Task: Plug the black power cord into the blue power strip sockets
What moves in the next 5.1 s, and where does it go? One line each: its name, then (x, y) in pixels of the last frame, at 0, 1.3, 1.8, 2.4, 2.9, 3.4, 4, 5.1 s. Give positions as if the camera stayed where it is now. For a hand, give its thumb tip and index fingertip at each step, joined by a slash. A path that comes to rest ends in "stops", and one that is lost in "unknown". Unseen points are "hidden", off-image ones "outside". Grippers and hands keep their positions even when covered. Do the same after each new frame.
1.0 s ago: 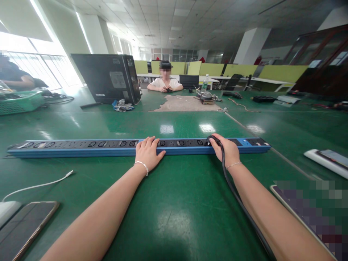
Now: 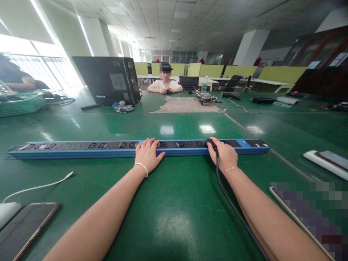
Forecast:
black power cord with plug: (220, 184) (220, 184) (223, 184) (221, 184) (187, 182) (180, 184) (175, 184) (174, 185)
right hand: (210, 144)/(210, 139) (209, 144)/(210, 139) (209, 143)/(209, 140) (202, 143)/(202, 137) (174, 138)/(175, 136) (168, 140)/(171, 137) (168, 141)/(172, 138) (169, 144)/(172, 139)

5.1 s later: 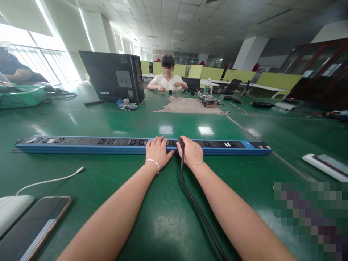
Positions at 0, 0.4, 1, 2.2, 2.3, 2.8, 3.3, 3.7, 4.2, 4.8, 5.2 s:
black power cord with plug: (183, 182) (182, 182) (182, 181) (180, 185) (181, 184) (180, 181) (180, 179) (180, 176) (172, 174) (135, 178) (137, 179)
left hand: (172, 151)/(167, 140) (172, 151)/(167, 140) (172, 151)/(167, 140) (182, 149)/(183, 140) (182, 148)/(183, 140) (181, 145)/(184, 139) (180, 145)/(183, 140) (181, 142)/(182, 136) (171, 134)/(169, 127) (152, 138)/(152, 133) (153, 141)/(152, 136)
right hand: (178, 143)/(180, 138) (180, 146)/(180, 138) (183, 145)/(179, 137) (185, 146)/(181, 141) stops

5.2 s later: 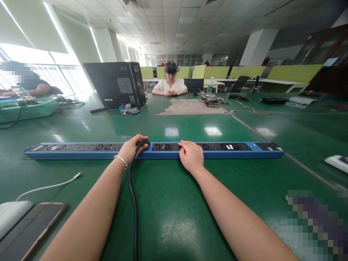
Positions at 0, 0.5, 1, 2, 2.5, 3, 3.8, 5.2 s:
black power cord with plug: (131, 186) (134, 187) (135, 189) (135, 188) (135, 188) (135, 188) (135, 188) (106, 186)
left hand: (148, 145)/(148, 140) (149, 149)/(148, 143) (150, 148)/(148, 143) (150, 146)/(149, 142) (150, 146)/(148, 142) (150, 146)/(147, 142) (151, 148)/(148, 142) (118, 136)/(115, 131)

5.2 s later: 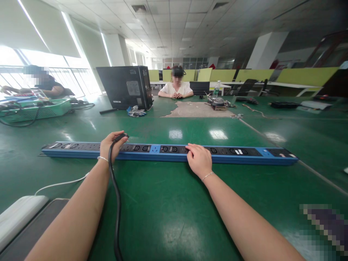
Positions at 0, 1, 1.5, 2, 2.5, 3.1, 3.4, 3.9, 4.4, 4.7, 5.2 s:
black power cord with plug: (115, 185) (111, 190) (113, 190) (113, 192) (116, 192) (117, 194) (119, 194) (118, 194) (115, 194) (118, 194) (126, 191)
left hand: (128, 137)/(124, 132) (131, 147)/(128, 142) (130, 149)/(127, 143) (130, 149)/(128, 143) (127, 150)/(127, 142) (129, 146)/(126, 145) (127, 145)/(125, 145) (127, 145)/(126, 145) (127, 143)/(127, 144) (128, 144)/(126, 145) (141, 130)/(139, 132)

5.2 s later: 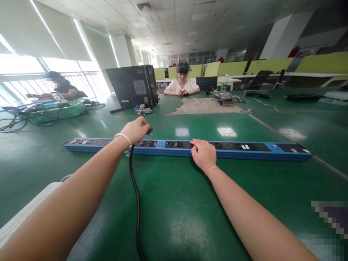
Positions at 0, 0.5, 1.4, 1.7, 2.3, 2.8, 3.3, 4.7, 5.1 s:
black power cord with plug: (134, 181) (148, 183) (148, 183) (148, 184) (151, 188) (152, 192) (152, 188) (152, 183) (153, 187)
left hand: (147, 126)/(145, 128) (161, 138)/(158, 139) (162, 140)/(160, 139) (162, 141)/(160, 139) (162, 141)/(160, 139) (162, 141)/(161, 139) (160, 135)/(159, 142) (155, 142)/(156, 142) (154, 141)/(157, 142)
right hand: (195, 146)/(189, 143) (194, 147)/(189, 144) (194, 147)/(189, 144) (194, 147)/(189, 144) (195, 147)/(189, 144) (195, 147)/(189, 144) (195, 147)/(189, 144) (156, 146)/(150, 141) (157, 145)/(154, 138)

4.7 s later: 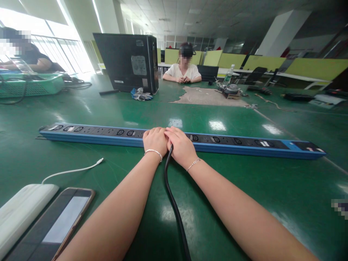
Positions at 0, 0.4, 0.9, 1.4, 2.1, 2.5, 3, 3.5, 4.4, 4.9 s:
black power cord with plug: (166, 182) (169, 187) (169, 186) (175, 186) (242, 185) (226, 185) (224, 183) (214, 181) (205, 182) (204, 181)
left hand: (168, 134)/(167, 134) (166, 133)/(167, 133) (166, 133)/(167, 134) (165, 133)/(168, 132) (168, 134)/(171, 131) (168, 134)/(171, 132) (168, 134)/(171, 132) (168, 134)/(171, 132) (169, 134)/(172, 133) (189, 145)/(189, 137)
right hand: (170, 139)/(162, 133) (171, 138)/(166, 129) (175, 138)/(167, 130) (176, 133)/(172, 125) (220, 129)/(214, 128) (213, 131)/(207, 129) (211, 131)/(205, 130) (206, 133)/(200, 130) (206, 138)/(201, 130) (206, 138)/(201, 131)

